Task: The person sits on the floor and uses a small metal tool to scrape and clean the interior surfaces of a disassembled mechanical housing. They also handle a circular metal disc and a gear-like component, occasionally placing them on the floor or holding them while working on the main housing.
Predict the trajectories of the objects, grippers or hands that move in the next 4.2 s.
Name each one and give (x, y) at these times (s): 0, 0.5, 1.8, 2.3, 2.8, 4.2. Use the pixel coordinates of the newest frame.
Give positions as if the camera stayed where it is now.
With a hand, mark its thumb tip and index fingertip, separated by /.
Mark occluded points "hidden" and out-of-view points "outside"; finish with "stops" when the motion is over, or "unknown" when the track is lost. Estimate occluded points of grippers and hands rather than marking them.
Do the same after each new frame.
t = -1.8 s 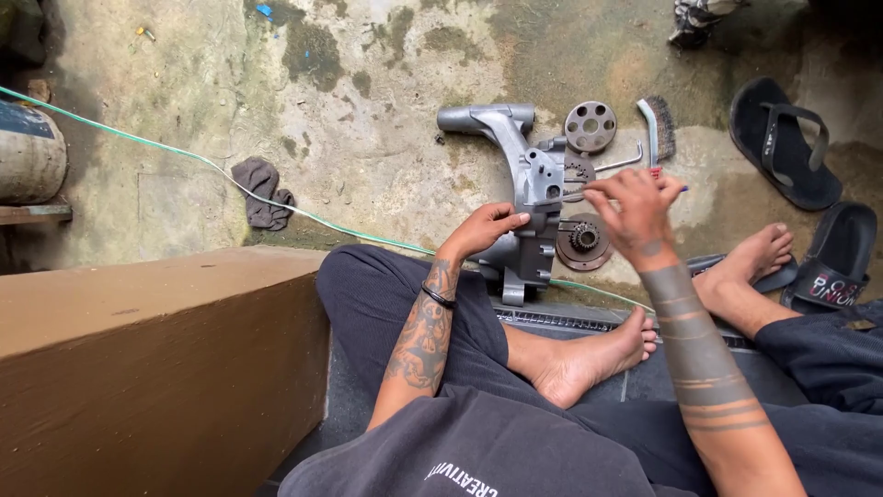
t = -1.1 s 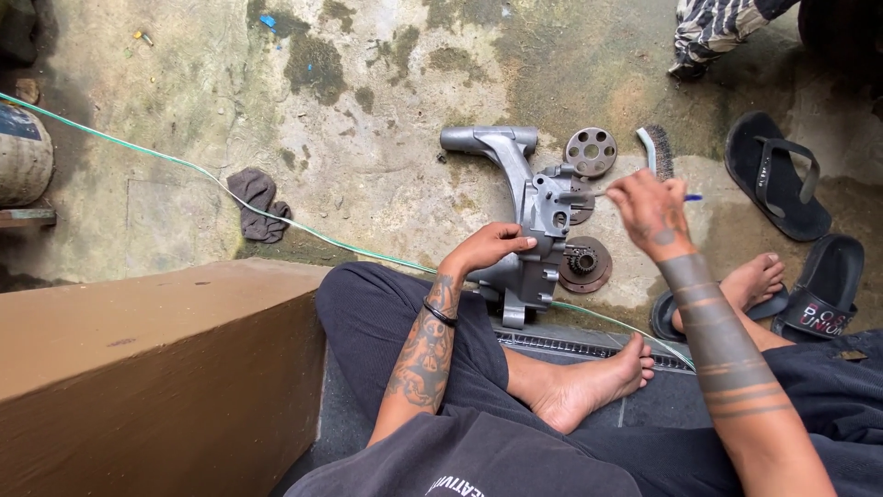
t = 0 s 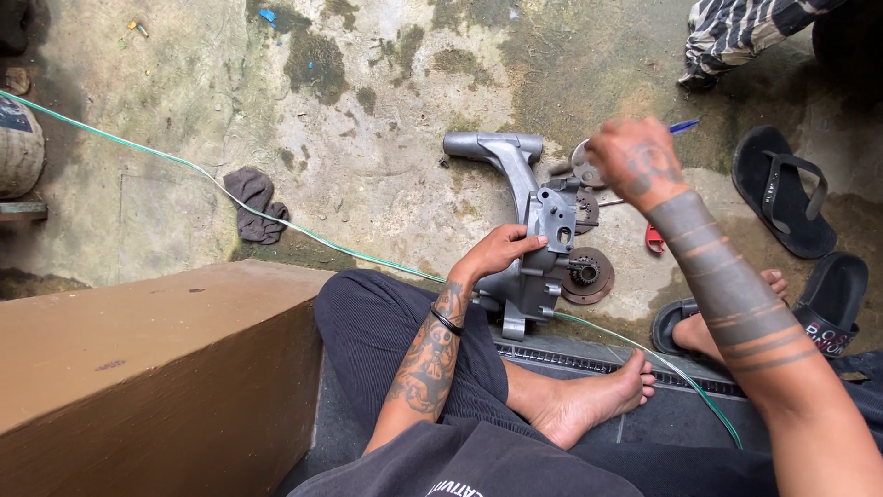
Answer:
clear toothbrush with blue handle end: (624, 148) (598, 154) (615, 164) (616, 158) (603, 198) (650, 215)
right hand: (589, 158)/(594, 157) (569, 167)/(573, 166) (581, 172)/(591, 170) (586, 162)/(592, 167) (584, 199)/(585, 201) (650, 219)/(648, 217)

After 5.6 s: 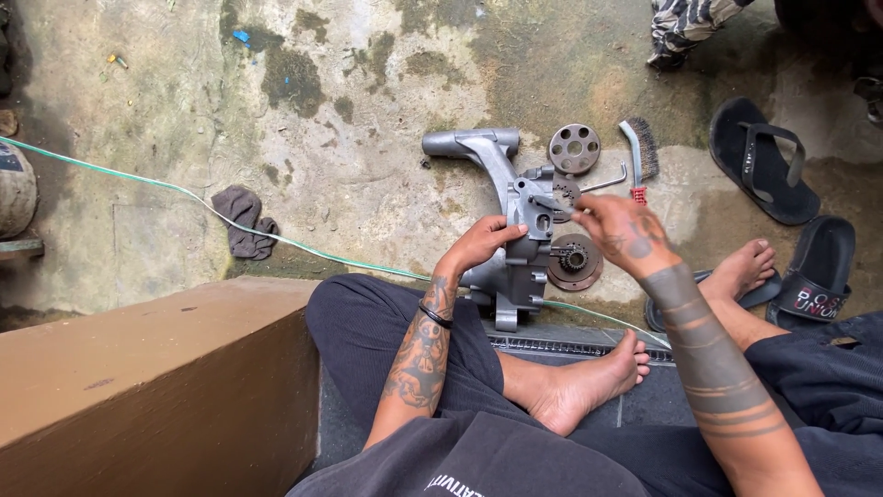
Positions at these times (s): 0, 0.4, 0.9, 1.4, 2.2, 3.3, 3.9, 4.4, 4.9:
clear toothbrush with blue handle end: (586, 215) (606, 200) (592, 162) (592, 166) (585, 175) (585, 172) (574, 157) stops
right hand: (573, 209)/(568, 214) (572, 197)/(571, 201) (564, 165)/(567, 165) (562, 168)/(564, 163) (550, 180)/(548, 177) (561, 173)/(560, 172) (539, 169)/(544, 168) (541, 175)/(546, 171) (538, 177)/(544, 175)

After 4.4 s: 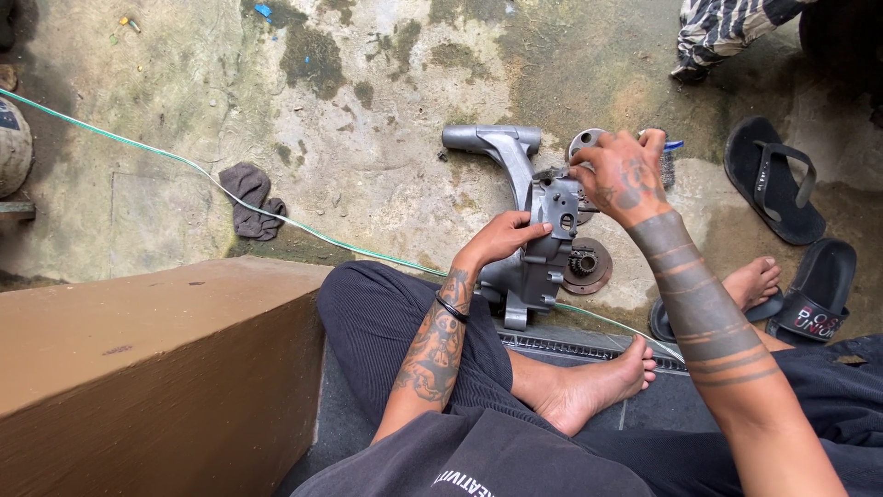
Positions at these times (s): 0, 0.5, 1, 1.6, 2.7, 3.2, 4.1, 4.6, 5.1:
silver metal engine housing: (538, 224) (538, 225) (537, 223) (534, 222) (536, 237) (536, 248) (536, 248) (536, 248) (544, 237)
clear toothbrush with blue handle end: (608, 160) (607, 166) (598, 229) (562, 222) (651, 331) (843, 365) outside (752, 208) (622, 224)
left hand: (551, 230)/(533, 243) (552, 229)/(533, 243) (552, 228)/(532, 242) (550, 229)/(530, 242) (543, 238)/(527, 245) (554, 276)/(539, 270) (515, 389)/(501, 383) (575, 404)/(549, 384) (549, 256)/(526, 221)
right hand: (568, 176)/(572, 173) (565, 178)/(570, 176) (592, 234)/(582, 215) (568, 224)/(559, 211) (647, 337)/(644, 313) (813, 385)/(850, 342) outside (756, 220)/(747, 195) (610, 220)/(605, 214)

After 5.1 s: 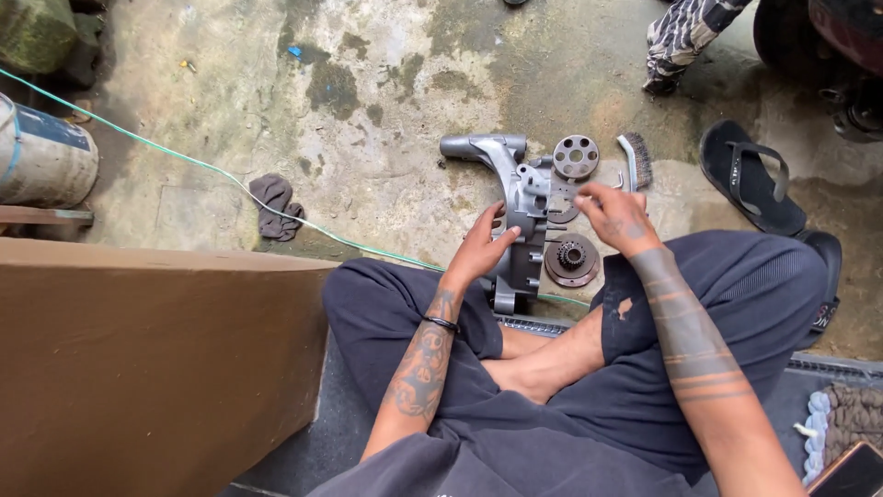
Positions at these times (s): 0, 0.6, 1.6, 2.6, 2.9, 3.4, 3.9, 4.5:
clear toothbrush with blue handle end: (590, 202) (580, 191) (571, 169) (570, 151) (569, 164) (585, 183) (591, 179) (597, 154)
left hand: (520, 230)/(503, 205) (518, 219)/(508, 229) (516, 218)/(502, 231) stops
right hand: (578, 198)/(576, 195) (571, 193)/(569, 188) (562, 168)/(560, 168) (554, 159)/(556, 154) (563, 162)/(565, 159) (579, 186)/(579, 179) (587, 179)/(584, 172) (589, 161)/(589, 155)

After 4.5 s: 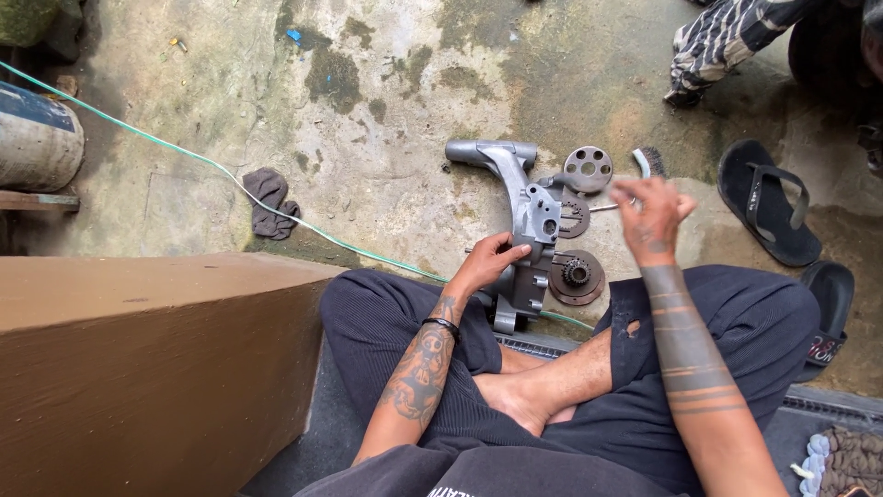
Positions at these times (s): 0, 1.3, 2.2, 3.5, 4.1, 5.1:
clear toothbrush with blue handle end: (621, 188) (570, 209) (577, 214) (577, 170) (547, 156) (589, 210)
right hand: (612, 194)/(613, 187) (558, 199)/(563, 208) (576, 227)/(567, 208) (567, 171)/(557, 176) (541, 157)/(541, 158) (604, 216)/(584, 198)

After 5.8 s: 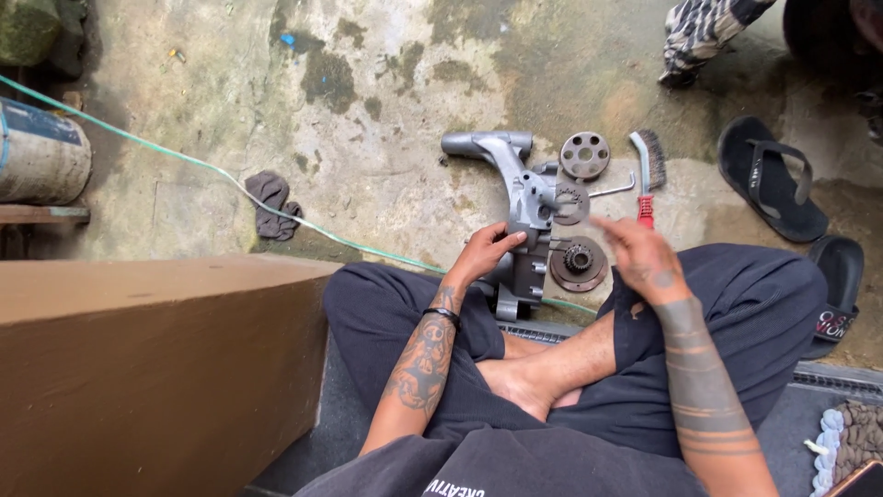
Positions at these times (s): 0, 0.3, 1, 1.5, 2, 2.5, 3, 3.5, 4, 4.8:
clear toothbrush with blue handle end: (596, 222) (603, 221) (583, 215) (573, 232) (551, 224) (573, 262) (555, 255) (552, 255) (547, 242) (562, 245)
right hand: (606, 239)/(588, 220) (607, 232)/(590, 217) (589, 225)/(576, 212) (584, 252)/(574, 233) (556, 246)/(548, 224) (579, 289)/(573, 262) (558, 282)/(554, 254) (553, 281)/(550, 256) (556, 265)/(548, 242) (569, 273)/(563, 249)

